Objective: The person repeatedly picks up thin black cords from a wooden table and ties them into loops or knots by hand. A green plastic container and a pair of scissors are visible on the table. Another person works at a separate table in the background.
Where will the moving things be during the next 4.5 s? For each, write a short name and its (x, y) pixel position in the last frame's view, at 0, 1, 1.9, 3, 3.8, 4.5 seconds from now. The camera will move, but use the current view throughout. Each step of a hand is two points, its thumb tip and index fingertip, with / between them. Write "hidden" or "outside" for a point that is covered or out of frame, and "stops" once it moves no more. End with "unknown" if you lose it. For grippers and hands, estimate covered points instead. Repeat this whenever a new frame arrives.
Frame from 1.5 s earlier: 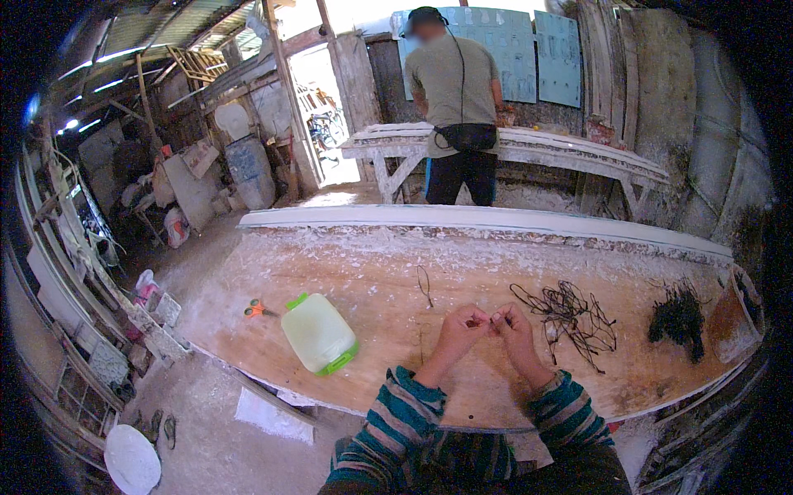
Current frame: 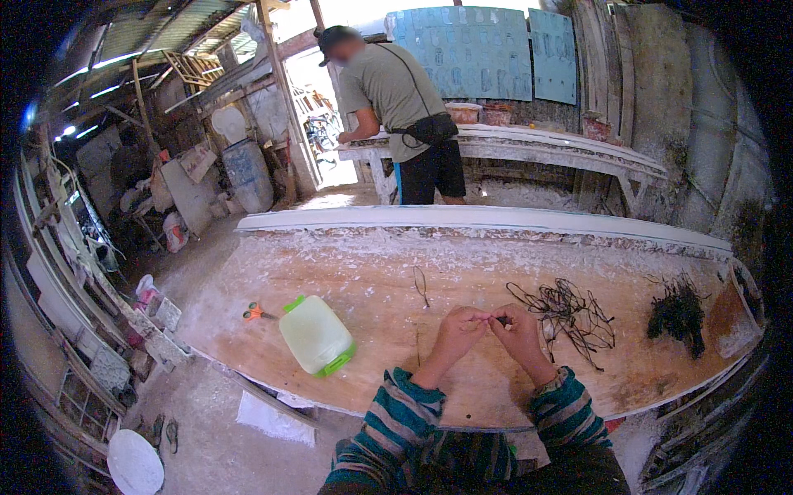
thin black cord bundle: (498, 319) (488, 324) (485, 315) (468, 328) (473, 319) (479, 325)
left hand: (485, 324)/(485, 317) (483, 316)/(483, 313) (480, 317)/(479, 315) (462, 309)/(466, 310) (471, 311)/(475, 315) (478, 317)/(479, 305)
right hand: (492, 321)/(493, 316) (494, 318)/(491, 320) (491, 320)/(493, 318) (466, 340)/(466, 332) (478, 327)/(473, 321) (473, 330)/(471, 329)

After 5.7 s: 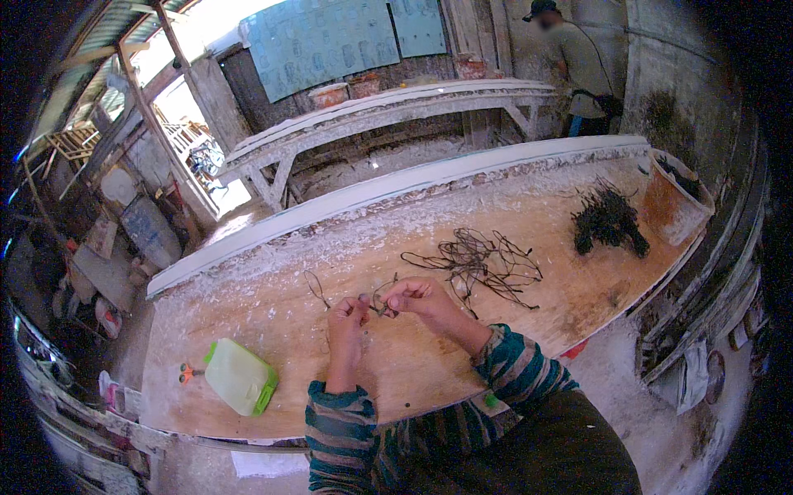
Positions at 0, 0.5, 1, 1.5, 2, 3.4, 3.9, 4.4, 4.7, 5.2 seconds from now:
thin black cord bundle: (377, 306) (404, 301) (382, 287) (361, 321) (381, 297) (371, 318) (410, 296) (390, 286) (360, 314) (373, 317)
left hand: (363, 301)/(365, 304) (404, 330)/(398, 332) (362, 301)/(358, 303) (339, 299)/(339, 298) (371, 304)/(371, 301) (353, 295)/(351, 291) (403, 314)/(405, 308) (374, 298)/(372, 302) (347, 296)/(344, 293) (362, 301)/(362, 297)
right hand: (391, 302)/(384, 302) (404, 287)/(405, 272) (406, 277)/(406, 270) (382, 343)/(378, 341) (388, 311)/(397, 305) (386, 339)/(381, 334) (413, 280)/(416, 277) (412, 278)/(411, 273) (385, 341)/(379, 334) (383, 339)/(383, 334)

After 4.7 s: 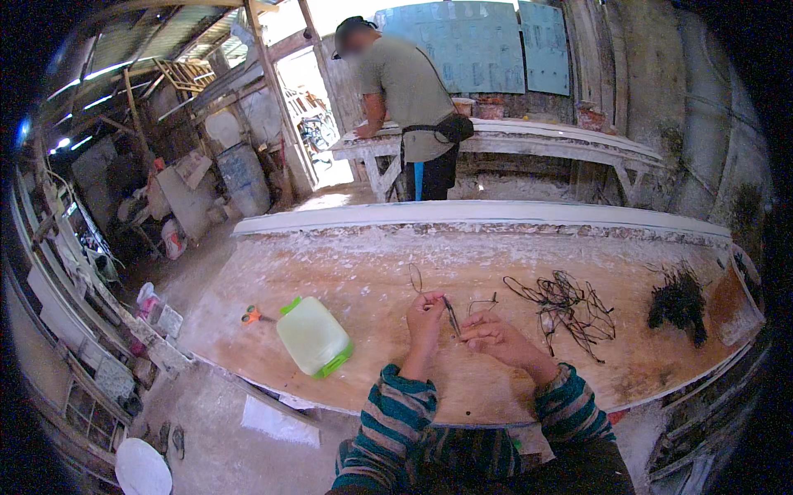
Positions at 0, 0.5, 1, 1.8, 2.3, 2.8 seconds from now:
thin black cord bundle: (452, 318) (464, 325) (507, 320) (457, 327) (459, 331) (490, 309)
left hand: (443, 299)/(442, 295) (456, 307)/(457, 304) (498, 345)/(500, 345) (447, 302)/(447, 297) (452, 306)/(453, 302) (477, 317)/(477, 314)
right hand: (470, 348)/(466, 341) (469, 347)/(470, 342) (510, 293)/(515, 292) (468, 349)/(462, 345) (464, 352)/(462, 351) (507, 298)/(511, 299)

